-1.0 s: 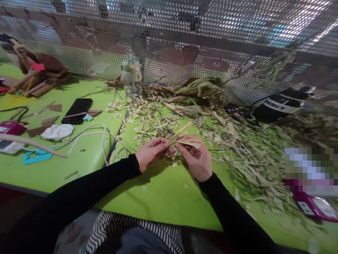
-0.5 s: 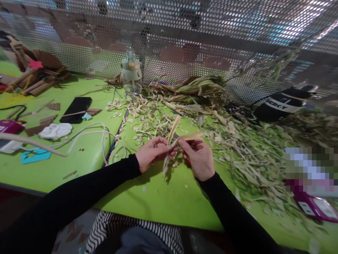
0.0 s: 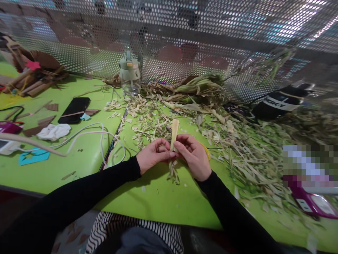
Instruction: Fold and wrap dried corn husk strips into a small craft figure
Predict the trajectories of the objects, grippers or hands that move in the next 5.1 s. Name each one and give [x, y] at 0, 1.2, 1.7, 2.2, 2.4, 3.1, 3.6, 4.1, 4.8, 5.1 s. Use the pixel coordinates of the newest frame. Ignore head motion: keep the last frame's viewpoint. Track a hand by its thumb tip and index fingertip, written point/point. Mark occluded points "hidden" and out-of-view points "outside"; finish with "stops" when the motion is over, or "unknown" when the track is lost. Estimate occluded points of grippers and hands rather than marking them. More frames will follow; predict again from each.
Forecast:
corn husk craft figure: [173, 150] [171, 159] [171, 162] [171, 164] [172, 164] [161, 156] [172, 156] [172, 154] [168, 142] [171, 143]
left hand: [177, 153]/[168, 148] [173, 145]/[170, 151] [173, 146]/[172, 149] [174, 144]/[170, 148] [173, 143]/[169, 147] [162, 142]/[162, 141] [172, 148]/[168, 142] [173, 154]/[174, 147] [170, 146]/[169, 139] [171, 149]/[170, 141]
right hand: [175, 142]/[176, 139] [181, 139]/[182, 139] [175, 142]/[178, 145] [172, 145]/[177, 139] [173, 144]/[178, 138] [179, 143]/[182, 143] [179, 141]/[186, 136] [178, 143]/[184, 139] [172, 142]/[173, 136] [174, 143]/[174, 143]

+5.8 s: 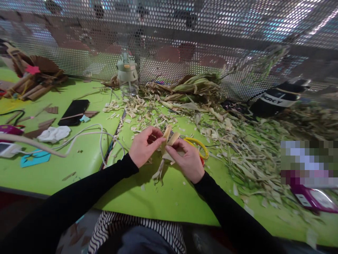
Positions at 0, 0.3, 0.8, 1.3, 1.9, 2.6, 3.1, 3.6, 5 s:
corn husk craft figure: [165, 151] [165, 151] [169, 146] [168, 142] [167, 144] [170, 141] [169, 142] [168, 145] [168, 142]
left hand: [165, 138]/[161, 137] [164, 139]/[162, 140] [165, 135]/[158, 135] [172, 149]/[167, 140] [175, 152]/[172, 143] [169, 147]/[168, 145] [168, 141]/[154, 135] [171, 146]/[166, 145] [169, 144]/[164, 141]
right hand: [166, 147]/[167, 148] [165, 147]/[166, 148] [174, 140]/[172, 139] [175, 140]/[173, 140] [172, 141]/[171, 141] [169, 142]/[168, 147] [169, 143]/[169, 141] [167, 147]/[167, 146] [174, 141]/[172, 141]

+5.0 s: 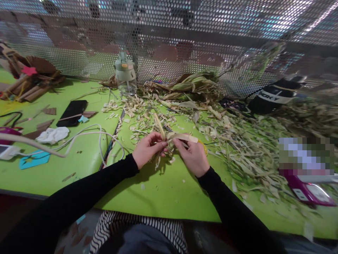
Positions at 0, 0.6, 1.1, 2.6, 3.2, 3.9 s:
right hand: [173, 139]/[171, 140] [184, 139]/[179, 143] [174, 141]/[173, 142] [176, 140]/[174, 139] [167, 145]/[171, 140] [172, 141]/[170, 141]

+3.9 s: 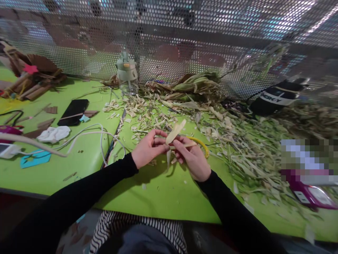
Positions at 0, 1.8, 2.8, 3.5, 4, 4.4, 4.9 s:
corn husk craft figure: [170, 144] [166, 145] [163, 145] [168, 144] [170, 143] stops
left hand: [170, 147]/[166, 137] [167, 143]/[164, 142] [166, 142]/[163, 142] [169, 147]/[167, 145] [173, 150]/[168, 146] [173, 149]/[170, 144] [173, 149]/[170, 148]

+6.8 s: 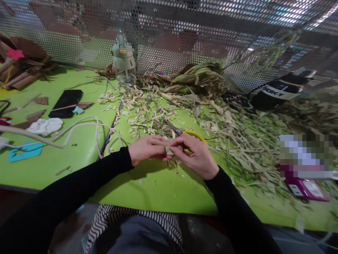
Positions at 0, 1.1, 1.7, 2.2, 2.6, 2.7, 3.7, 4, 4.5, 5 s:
corn husk craft figure: [168, 147] [172, 148] [169, 150] [167, 148] [167, 145] [167, 148] [164, 134] [165, 132] [168, 131] [165, 132]
left hand: [171, 152]/[170, 147] [170, 152]/[171, 148] [168, 152]/[169, 146] [166, 149]/[170, 147] [167, 147]/[171, 145] [167, 149]/[171, 146] [164, 137]/[168, 130] [163, 141]/[169, 126] [169, 140]/[170, 130] [168, 135]/[167, 130]
right hand: [171, 147]/[170, 147] [175, 152]/[174, 155] [173, 150]/[171, 151] [169, 149]/[176, 148] [170, 146]/[171, 146] [169, 148]/[169, 150] [164, 144]/[166, 148] [160, 142]/[165, 150] [166, 141]/[169, 147] [160, 154]/[165, 162]

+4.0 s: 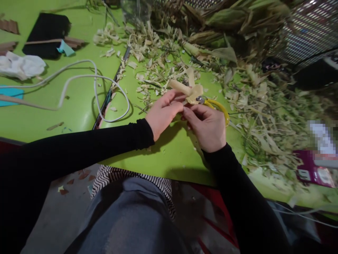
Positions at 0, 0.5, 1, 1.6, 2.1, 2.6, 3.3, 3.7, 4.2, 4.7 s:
corn husk craft figure: [190, 94] [194, 93] [192, 93] [198, 107] [192, 110] [193, 109] [199, 120] [201, 121] [202, 123] [195, 115]
left hand: [184, 106]/[197, 86] [193, 106]/[198, 91] [196, 97]/[195, 90] [195, 107]/[202, 96] [197, 121]/[197, 113] [193, 116]/[192, 116] [197, 131]/[185, 135] [209, 132]/[187, 134] [206, 135]/[189, 140] [194, 117]/[198, 124]
right hand: [182, 107]/[183, 118] [187, 107]/[189, 115] [177, 122]/[182, 132] [209, 101]/[204, 102] [200, 106]/[198, 105] [203, 106]/[200, 99] [199, 111]/[201, 117] [200, 107]/[200, 108] [203, 106]/[199, 106] [203, 107]/[202, 110]

